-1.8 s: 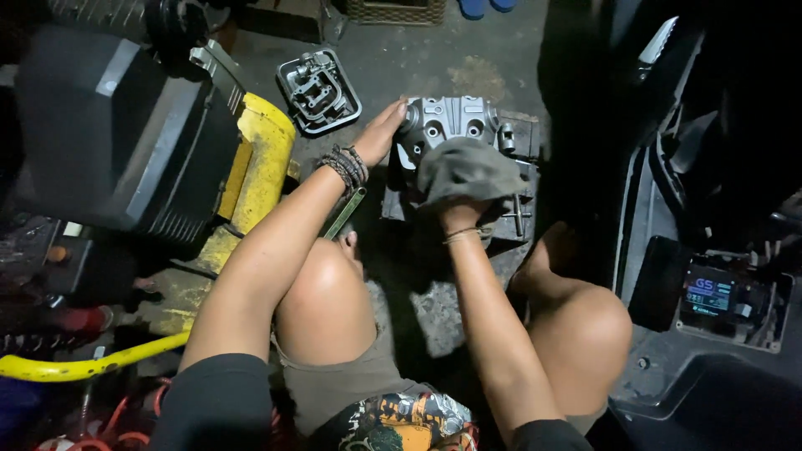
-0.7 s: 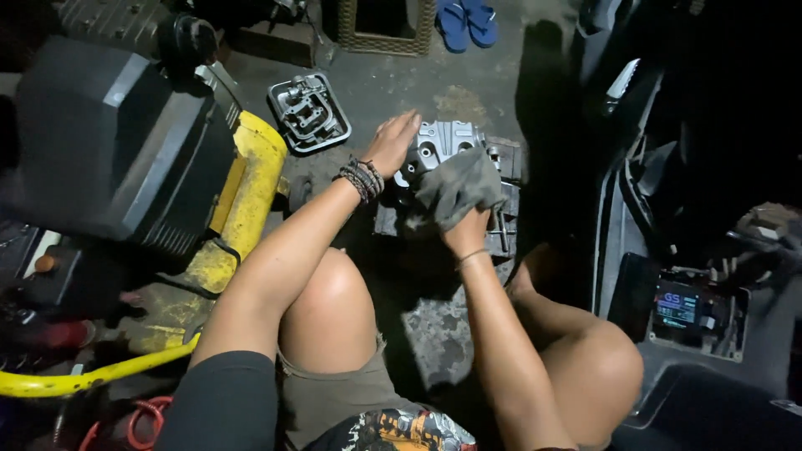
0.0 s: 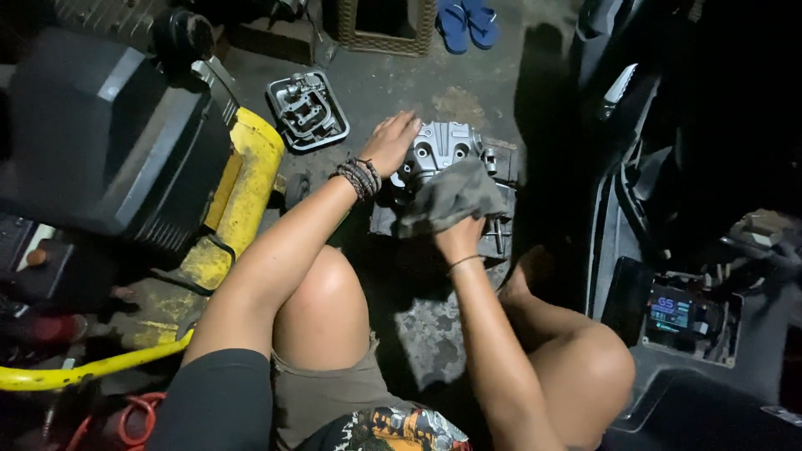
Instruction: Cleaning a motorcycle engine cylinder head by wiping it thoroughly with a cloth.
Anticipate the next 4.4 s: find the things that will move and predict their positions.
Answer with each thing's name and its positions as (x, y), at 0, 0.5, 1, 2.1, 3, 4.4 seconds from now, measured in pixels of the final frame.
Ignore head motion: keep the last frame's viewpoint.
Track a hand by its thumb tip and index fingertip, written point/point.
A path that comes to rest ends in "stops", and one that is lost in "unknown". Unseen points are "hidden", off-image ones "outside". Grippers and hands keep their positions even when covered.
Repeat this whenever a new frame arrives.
grey cloth rag: (454, 195) (439, 179) (435, 164) (430, 154) (436, 158) (427, 153)
left hand: (419, 119)/(412, 112) (396, 103)/(405, 103) (367, 95)/(403, 116) (386, 106)/(406, 120) (364, 102)/(374, 110) (365, 108)/(371, 115)
right hand: (427, 201)/(435, 204) (407, 194)/(417, 201) (404, 177)/(415, 186) (411, 155)/(422, 168) (406, 184)/(431, 188) (415, 148)/(433, 153)

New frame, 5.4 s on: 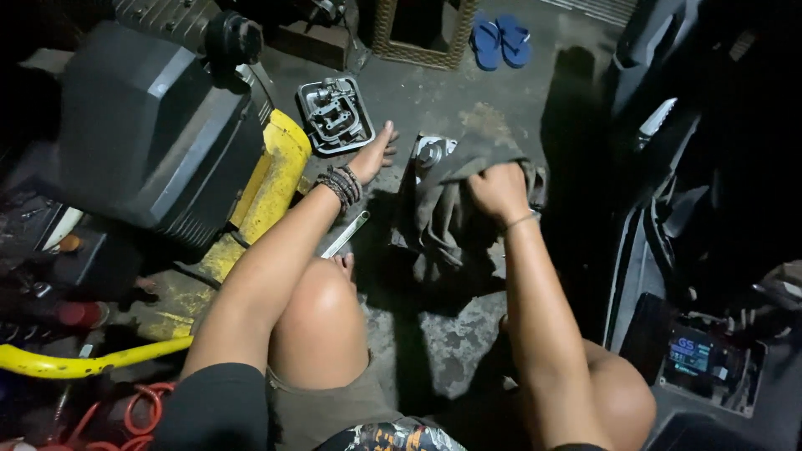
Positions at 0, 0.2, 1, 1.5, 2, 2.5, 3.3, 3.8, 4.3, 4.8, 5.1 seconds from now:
grey cloth rag: (461, 188) (464, 184) (459, 181) (450, 193) (450, 175) (452, 168) (458, 157) (464, 189) (465, 202) (470, 189) (468, 162)
left hand: (390, 120)/(397, 130) (391, 119)/(400, 131) (404, 118)/(411, 132) (411, 115)/(412, 118) (411, 114)/(426, 130) (407, 114)/(425, 129) (412, 113)/(432, 130) (415, 118)/(435, 132) (412, 123)/(431, 137) (413, 121)/(432, 133) (423, 121)/(436, 129)
right hand: (472, 172)/(483, 180) (483, 163)/(482, 165) (422, 207)/(435, 215) (417, 226)/(430, 230) (419, 200)/(431, 208) (428, 187)/(435, 187) (435, 179)/(455, 186) (438, 188)/(457, 196) (437, 207)/(454, 219) (451, 178)/(470, 192) (440, 180)/(461, 192)

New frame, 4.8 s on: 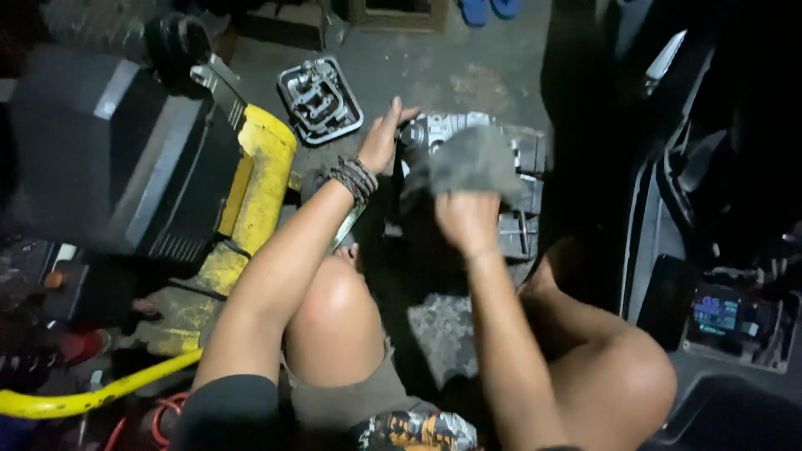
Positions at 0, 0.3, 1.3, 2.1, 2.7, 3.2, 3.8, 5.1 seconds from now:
grey cloth rag: (466, 165) (462, 137) (438, 154) (470, 145) (475, 184) (472, 192) (458, 164) (473, 204)
right hand: (445, 156)/(467, 168) (433, 160)/(457, 170) (395, 164)/(419, 168) (429, 173)/(448, 174) (413, 203)/(433, 203) (417, 212)/(436, 210) (414, 195)/(433, 193) (420, 223)/(436, 218)

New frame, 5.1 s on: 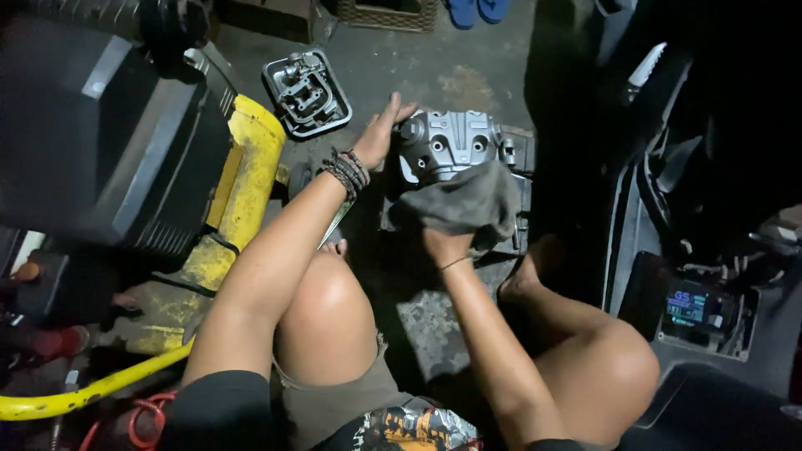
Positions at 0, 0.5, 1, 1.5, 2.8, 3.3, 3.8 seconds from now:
grey cloth rag: (464, 200) (455, 184) (449, 131) (442, 132) (449, 163) (447, 152) (445, 159)
left hand: (394, 97)/(418, 104) (382, 92)/(414, 106) (391, 93)/(409, 102) (391, 98)/(409, 103) (408, 106)/(402, 101) (400, 113)/(405, 103) (396, 111)/(404, 110)
right hand: (412, 218)/(427, 215) (416, 199)/(432, 197) (420, 145)/(426, 149) (416, 144)/(421, 148) (419, 186)/(425, 186) (423, 173)/(426, 175) (418, 174)/(420, 180)

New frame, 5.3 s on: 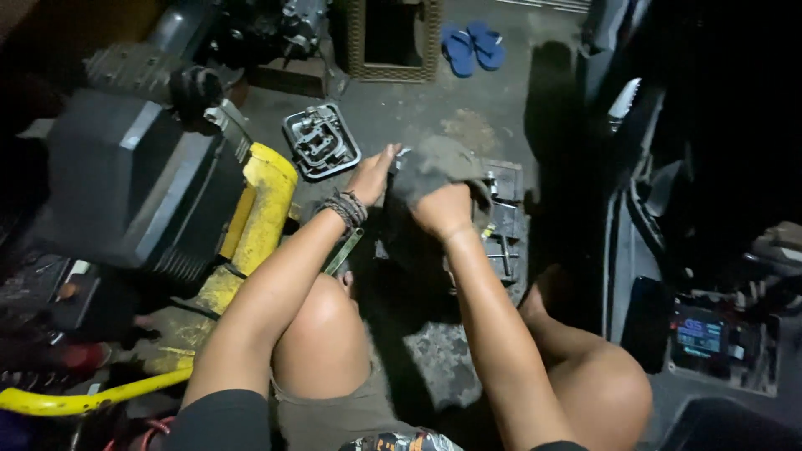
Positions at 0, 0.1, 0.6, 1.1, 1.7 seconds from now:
grey cloth rag: (439, 170) (444, 193) (439, 184) (432, 192) (432, 190)
left hand: (390, 145)/(400, 147) (393, 149)/(404, 149) (387, 138)/(404, 147) (389, 135)/(404, 142) (362, 134)/(381, 139)
right hand: (417, 200)/(427, 207) (411, 202)/(422, 207) (400, 216)/(421, 213) (396, 214)/(405, 219) (412, 220)/(415, 227)

